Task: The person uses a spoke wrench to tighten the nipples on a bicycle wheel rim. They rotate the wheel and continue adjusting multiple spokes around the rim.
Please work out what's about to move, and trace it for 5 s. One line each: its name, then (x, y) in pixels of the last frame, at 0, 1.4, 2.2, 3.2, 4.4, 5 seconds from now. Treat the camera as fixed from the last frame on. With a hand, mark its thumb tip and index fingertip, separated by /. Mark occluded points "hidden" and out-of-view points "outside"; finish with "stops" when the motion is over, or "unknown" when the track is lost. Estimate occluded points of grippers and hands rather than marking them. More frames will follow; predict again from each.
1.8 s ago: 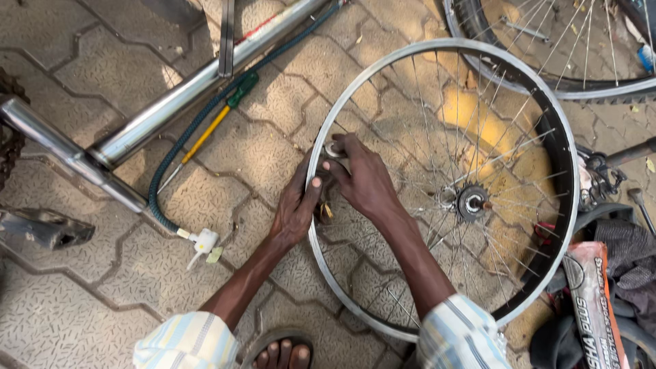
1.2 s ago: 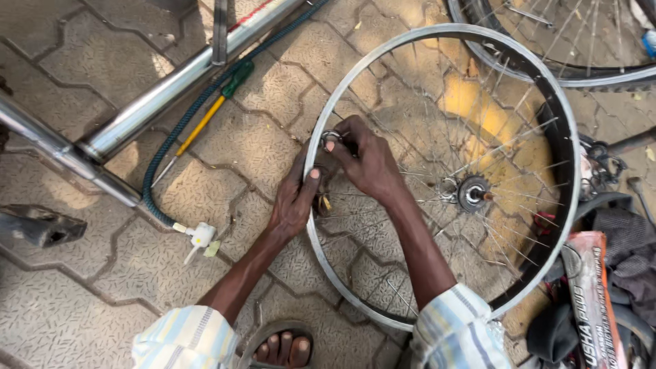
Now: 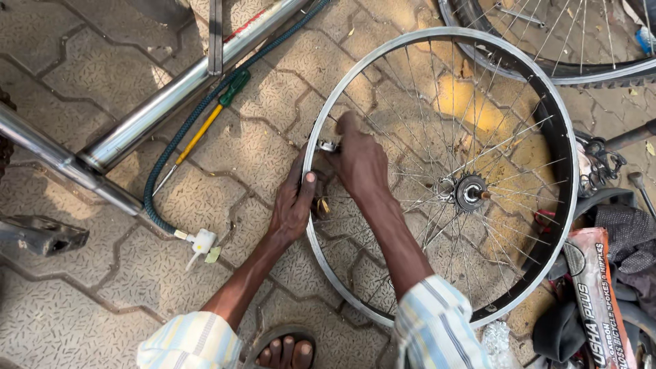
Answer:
left hand: (310, 174)/(308, 142) (309, 174)/(306, 141) (294, 156)/(305, 138) (312, 151)/(316, 135) (306, 151)/(314, 133) (307, 140)/(311, 133)
right hand: (332, 153)/(341, 139) (313, 156)/(323, 140) (313, 161)/(325, 142) (341, 147)/(346, 139) (329, 151)/(340, 146) (333, 148)/(336, 148)

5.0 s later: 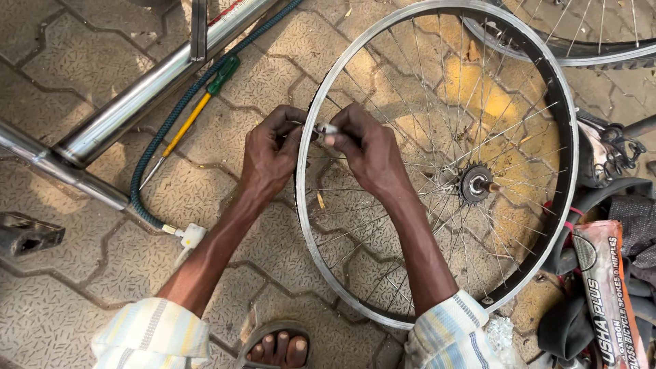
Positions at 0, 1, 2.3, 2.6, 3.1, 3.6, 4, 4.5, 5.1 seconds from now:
small round metal spoke wrench: (327, 131) (339, 133) hidden hidden hidden (384, 171) hidden hidden hidden
left hand: (302, 129)/(307, 121) (270, 119)/(281, 129) unknown
right hand: (329, 137)/(333, 137) (340, 143)/(348, 139) (493, 338)/(492, 329) (495, 342)/(495, 341) (465, 270)/(456, 262) (360, 162)/(356, 155) (325, 140)/(328, 140) (328, 141)/(330, 132) (327, 143)/(332, 132)

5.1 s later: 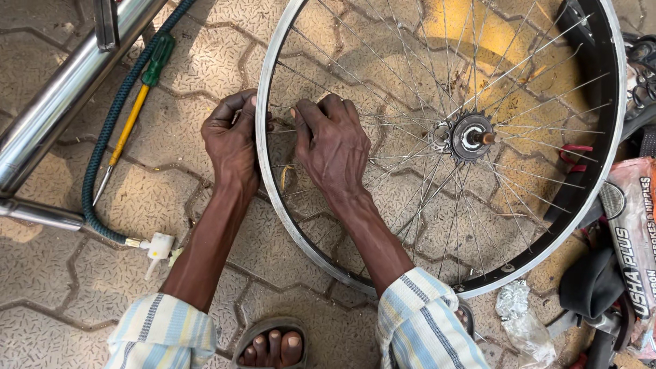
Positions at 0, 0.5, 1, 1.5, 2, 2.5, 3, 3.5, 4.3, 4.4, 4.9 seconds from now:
small round metal spoke wrench: hidden hidden hidden hidden hidden (331, 133) (334, 138) (342, 128) (300, 99) stops
left hand: (257, 100)/(258, 94) (257, 104)/(260, 96) (257, 104)/(251, 91) (262, 100)/(248, 88) (257, 103)/(249, 93) (284, 110)/(272, 96) (277, 106)/(279, 99) (277, 109)/(280, 101) (279, 111)/(283, 105) (280, 115)/(281, 105) (275, 116)/(277, 101)
right hand: (300, 117)/(304, 104) (301, 118)/(304, 108) (300, 118)/(303, 109) (300, 113)/(306, 107) (300, 106)/(306, 97) (335, 146)/(328, 123) (325, 162)/(333, 145) (338, 140)/(337, 107) (300, 103)/(304, 90) (309, 106)/(316, 101) (298, 110)/(307, 96)

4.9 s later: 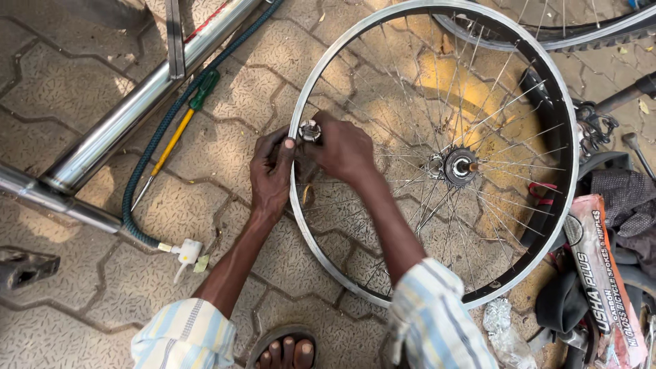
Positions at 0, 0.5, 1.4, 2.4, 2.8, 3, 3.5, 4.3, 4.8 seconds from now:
small round metal spoke wrench: (310, 130) (310, 129) (308, 133) (310, 132) (308, 132) (308, 127) (310, 128) (310, 127) (328, 127)
left hand: (292, 143)/(291, 131) (294, 145)/(292, 129) (292, 144)/(293, 126) (289, 142)/(293, 128) (289, 142)/(294, 127) (288, 141)/(297, 130) (289, 140)/(299, 132) (288, 141)/(300, 141) (291, 128)/(293, 114)
right hand: (309, 140)/(318, 129) (299, 138)/(310, 122) (316, 147)/(320, 136) (316, 141)/(322, 130) (317, 138)/(323, 131) (303, 142)/(315, 128) (311, 137)/(321, 128) (304, 137)/(316, 129) (326, 137)/(330, 115)

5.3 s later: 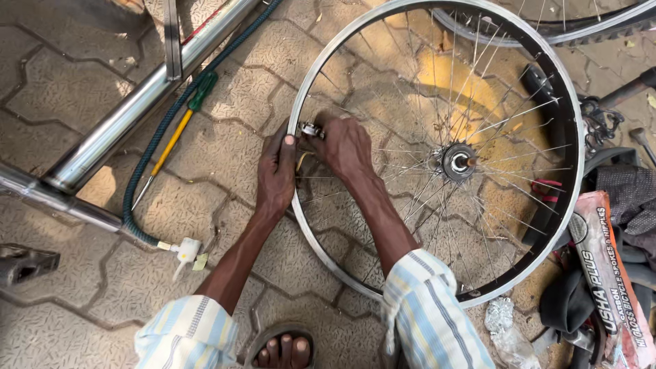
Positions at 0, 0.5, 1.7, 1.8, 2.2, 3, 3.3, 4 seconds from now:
left hand: (289, 137)/(290, 118) (288, 137)/(290, 118) (284, 137)/(292, 117) (284, 137)/(292, 117) (285, 137)/(292, 115) (287, 136)/(291, 116) (286, 137)/(292, 119) (289, 152)/(292, 134)

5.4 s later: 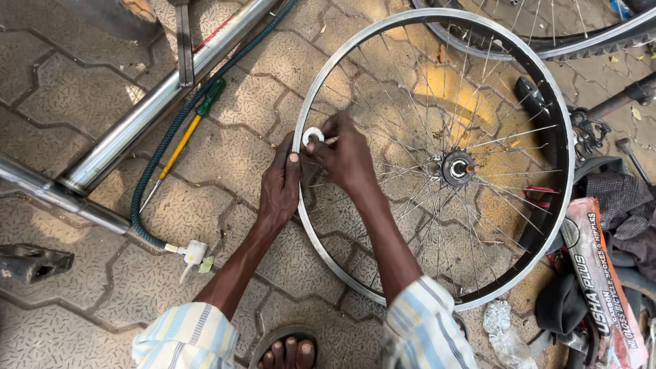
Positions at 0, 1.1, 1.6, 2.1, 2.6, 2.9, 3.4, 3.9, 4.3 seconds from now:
small round metal spoke wrench: (313, 137) (338, 125) (314, 132) (311, 134) (326, 143) (309, 140) stops
left hand: (293, 152)/(293, 128) (292, 138)/(292, 120) (294, 143)/(294, 123) (293, 143)/(294, 124) (293, 142)/(290, 124) (295, 151)/(292, 129) (290, 150)/(296, 132) stops
right hand: (314, 142)/(319, 139) (324, 139)/(335, 121) (310, 142)/(310, 129) (308, 144)/(317, 138) (324, 147)/(327, 135) (309, 146)/(311, 136) (309, 154)/(319, 146) (307, 147)/(317, 140) (307, 149)/(317, 138)

